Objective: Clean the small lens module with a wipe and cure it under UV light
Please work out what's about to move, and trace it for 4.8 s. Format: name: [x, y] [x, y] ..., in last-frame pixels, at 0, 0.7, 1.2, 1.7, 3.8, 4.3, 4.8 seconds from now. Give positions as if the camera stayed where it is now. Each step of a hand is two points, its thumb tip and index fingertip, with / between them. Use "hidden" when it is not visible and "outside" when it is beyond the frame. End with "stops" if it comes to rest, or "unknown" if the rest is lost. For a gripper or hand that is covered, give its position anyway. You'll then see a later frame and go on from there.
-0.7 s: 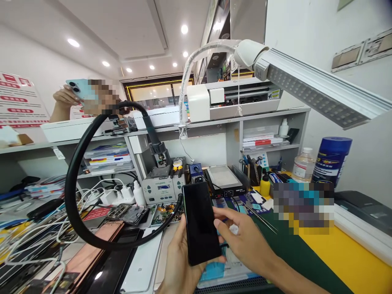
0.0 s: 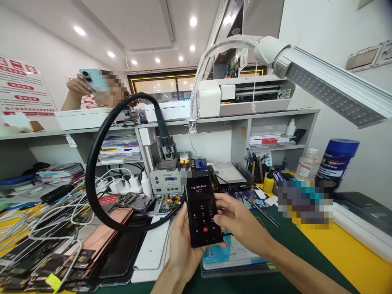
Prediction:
light blue smartphone: [96, 80] [96, 80] [96, 80] [96, 80] [187, 42] [196, 52] [194, 111]
left hand: [191, 204]/[210, 202] [186, 202]/[205, 201] [185, 203]/[199, 197] [185, 203]/[203, 198] unknown
right hand: [213, 216]/[205, 196] [206, 225]/[200, 194] [202, 222]/[196, 195] [213, 224]/[201, 192] outside outside outside

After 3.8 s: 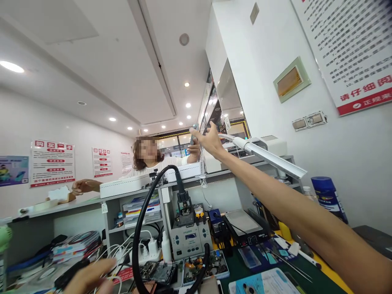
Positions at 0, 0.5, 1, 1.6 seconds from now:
light blue smartphone: [195, 136] [198, 136] [203, 173] [220, 270]
right hand: [193, 133]/[204, 123] [199, 123]/[202, 123] [195, 139]/[192, 144] [234, 255]/[217, 242]

